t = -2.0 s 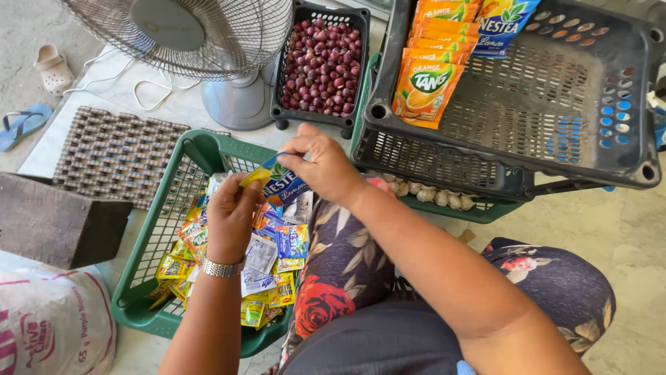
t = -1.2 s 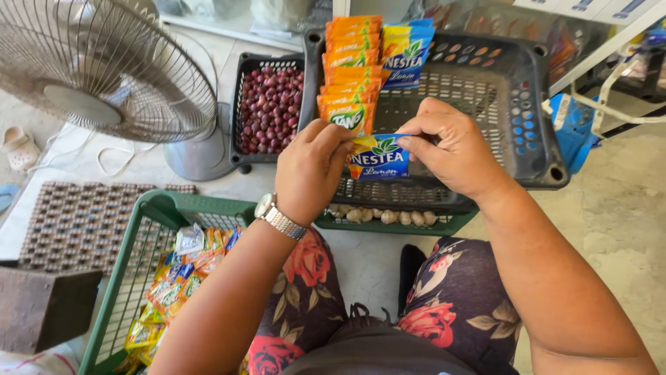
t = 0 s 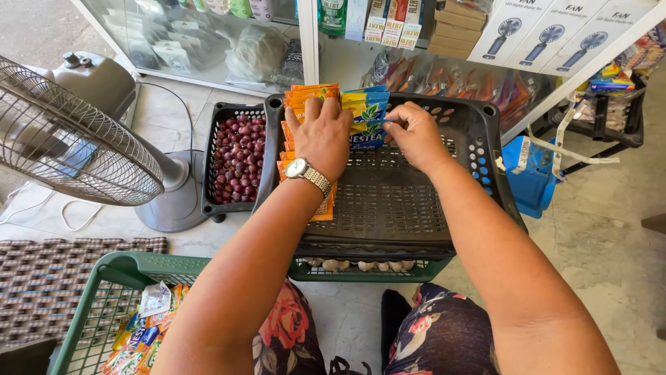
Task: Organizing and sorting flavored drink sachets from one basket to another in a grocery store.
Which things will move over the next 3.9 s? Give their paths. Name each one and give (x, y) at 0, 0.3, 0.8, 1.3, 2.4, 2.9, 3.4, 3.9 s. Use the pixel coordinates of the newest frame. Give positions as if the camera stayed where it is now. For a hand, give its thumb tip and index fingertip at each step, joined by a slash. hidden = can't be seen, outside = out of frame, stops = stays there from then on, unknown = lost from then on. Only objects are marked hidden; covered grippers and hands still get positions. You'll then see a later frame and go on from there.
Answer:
blue Nestea lemon sachet: (366, 132) (365, 135) (364, 133) (353, 141) stops
blue Nestea lemon sachet: hidden hidden hidden hidden (207, 300) (205, 304) (207, 314) (203, 299)
left hand: (342, 126)/(344, 122) (340, 120)/(343, 115) (305, 147)/(305, 133) (165, 240)/(164, 233) (224, 314)/(209, 300) (211, 316)/(210, 306) (207, 329)/(203, 320) (195, 314)/(191, 309)
right hand: (384, 125)/(386, 125) (379, 134)/(385, 135) (381, 135)/(385, 132) (372, 146)/(380, 128) (196, 313)/(195, 310) (200, 318)/(198, 315) (204, 316)/(202, 315) (208, 302)/(206, 301)

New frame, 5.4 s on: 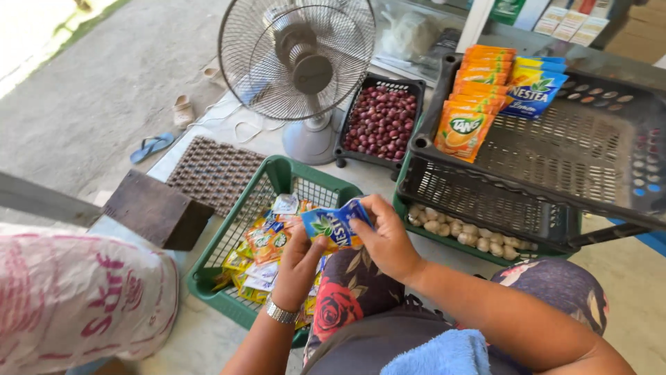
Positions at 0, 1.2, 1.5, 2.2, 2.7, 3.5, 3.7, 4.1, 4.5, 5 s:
blue Nestea lemon sachet: (335, 225) (357, 230) (353, 226) (405, 204) (476, 185) (531, 116) (523, 111) (520, 102) (506, 112) (507, 97)
blue towel: (439, 356) outside (595, 338) hidden hidden hidden hidden hidden hidden hidden
left hand: (320, 239)/(321, 220) (341, 232)/(344, 224) (334, 228)/(336, 221) (391, 204)/(393, 199) (461, 180)/(457, 176) (517, 99)/(524, 94) (512, 89)/(517, 90) (503, 90)/(511, 86) (495, 82)/(500, 71) (353, 148)/(354, 143)
right hand: (351, 223)/(353, 213) outside/(443, 331) outside/(611, 333) (426, 227)/(429, 216) (495, 183)/(500, 181) (536, 127)/(542, 129) (524, 122)/(526, 125) (520, 113)/(524, 118) (523, 112)/(530, 117) (521, 68)/(532, 57)

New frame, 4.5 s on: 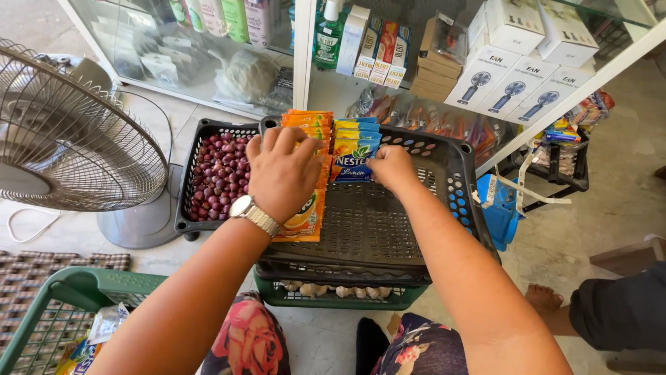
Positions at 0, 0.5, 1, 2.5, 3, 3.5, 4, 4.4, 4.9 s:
blue Nestea lemon sachet: (352, 162) (358, 149) stops
blue Nestea lemon sachet: hidden hidden (181, 373) (172, 358) (120, 341) (118, 334) (118, 344) (134, 334) (155, 299)
left hand: (320, 159)/(321, 147) (169, 251)/(171, 244) (133, 361)/(133, 355) (166, 369)/(159, 366) (134, 353)/(130, 347) (142, 351)/(139, 341) (121, 351)/(121, 334) (120, 348)/(117, 339) (130, 307)/(129, 302)
right hand: (367, 161)/(374, 166) (343, 140)/(350, 129) (88, 309)/(85, 303) (137, 315)/(142, 305) (139, 324)/(144, 318) (139, 335)/(143, 320) (129, 335)/(131, 321) (132, 325)/(146, 317) (165, 291)/(176, 282)

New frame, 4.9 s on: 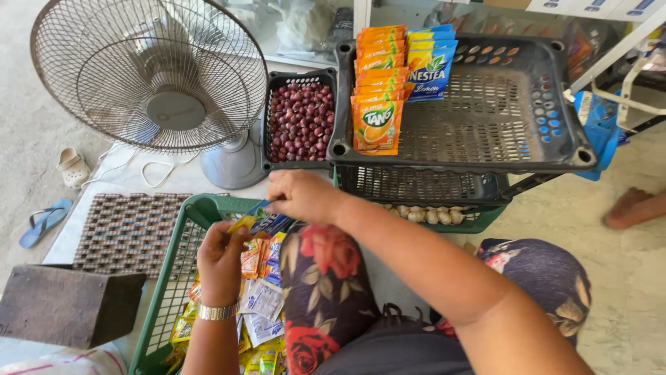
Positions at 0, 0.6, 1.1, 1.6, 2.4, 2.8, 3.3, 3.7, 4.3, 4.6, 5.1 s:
blue Nestea lemon sachet: (262, 219) (422, 102) (426, 95) (425, 87) (428, 75) stops
white sachet with blue print: (288, 257) (288, 257) (288, 257) (288, 257) (288, 257) (288, 257) (281, 264) (275, 270) (269, 257) (266, 255) (274, 250)
left hand: (242, 231)/(240, 227) (406, 95)/(404, 95) (417, 80)/(421, 71) (417, 76)/(429, 60) (238, 247)/(236, 242) (251, 268)/(251, 264) (294, 264)/(279, 249) (282, 271)/(273, 259) (270, 266)/(257, 251) (266, 267)/(254, 248) (265, 258)/(259, 252)
right hand: (269, 212)/(276, 206) (452, 98)/(458, 97) (450, 86)/(455, 85) (444, 75)/(449, 80) (353, 125)/(359, 116) (242, 219)/(236, 213) (254, 245)/(250, 234) (249, 244)/(249, 235) (267, 242)/(267, 239) (266, 237)/(264, 238) (261, 231)/(263, 226)

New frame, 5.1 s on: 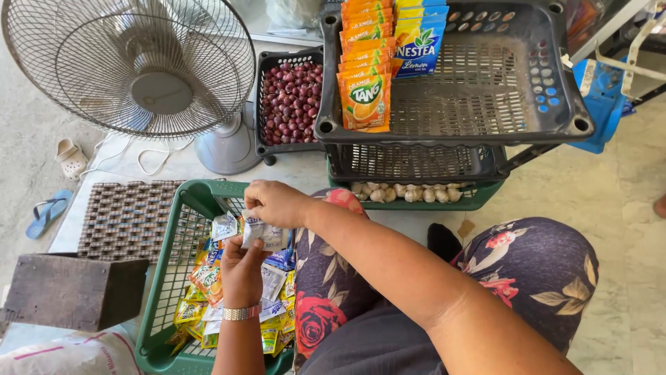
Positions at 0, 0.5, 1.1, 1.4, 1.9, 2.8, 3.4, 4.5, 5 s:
blue Nestea lemon sachet: hidden (286, 232) (286, 232) (286, 232) (286, 232) (266, 229) (263, 225) (433, 64) (425, 60)
white sachet with blue print: (264, 234) (256, 235) (251, 224) (266, 207) hidden hidden hidden hidden hidden
left hand: (258, 243)/(251, 237) (243, 248)/(241, 244) (242, 236)/(237, 231) (242, 243)/(233, 233) (272, 226)/(264, 219) (254, 238)/(255, 234) (244, 226)/(246, 218) (403, 67)/(405, 60) (407, 67)/(407, 55)
right hand: (251, 216)/(252, 210) (268, 216)/(271, 213) (257, 211)/(261, 210) (269, 198)/(261, 179) (259, 213)/(248, 202) (270, 214)/(266, 210) (258, 214)/(260, 208) (445, 69)/(450, 64) (437, 62)/(440, 60)

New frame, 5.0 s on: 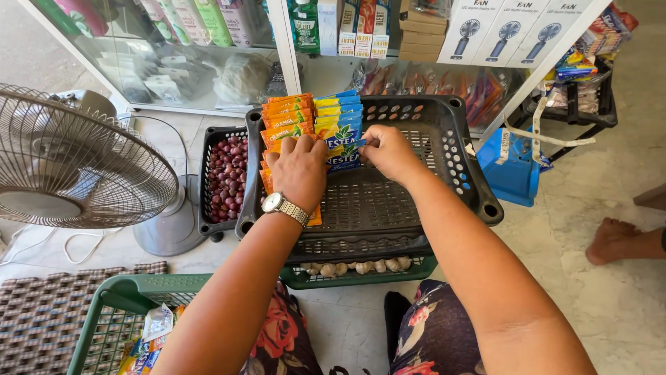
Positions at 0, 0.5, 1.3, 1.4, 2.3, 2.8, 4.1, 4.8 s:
blue Nestea lemon sachet: hidden hidden (207, 322) (207, 322) (207, 322) (211, 351) (159, 332) (194, 292)
left hand: (324, 162)/(323, 152) (321, 158)/(330, 147) (179, 286)/(181, 282) (188, 310)/(191, 305) (229, 337)/(211, 312) (236, 357)/(218, 334) (203, 330)/(201, 321) (208, 283)/(210, 278)
right hand: (358, 149)/(361, 148) (360, 140)/(364, 140) (216, 221)/(220, 220) (171, 260)/(166, 255) (172, 290)/(176, 285) (181, 291)/(186, 285) (189, 304)/(194, 295) (240, 275)/(247, 265)

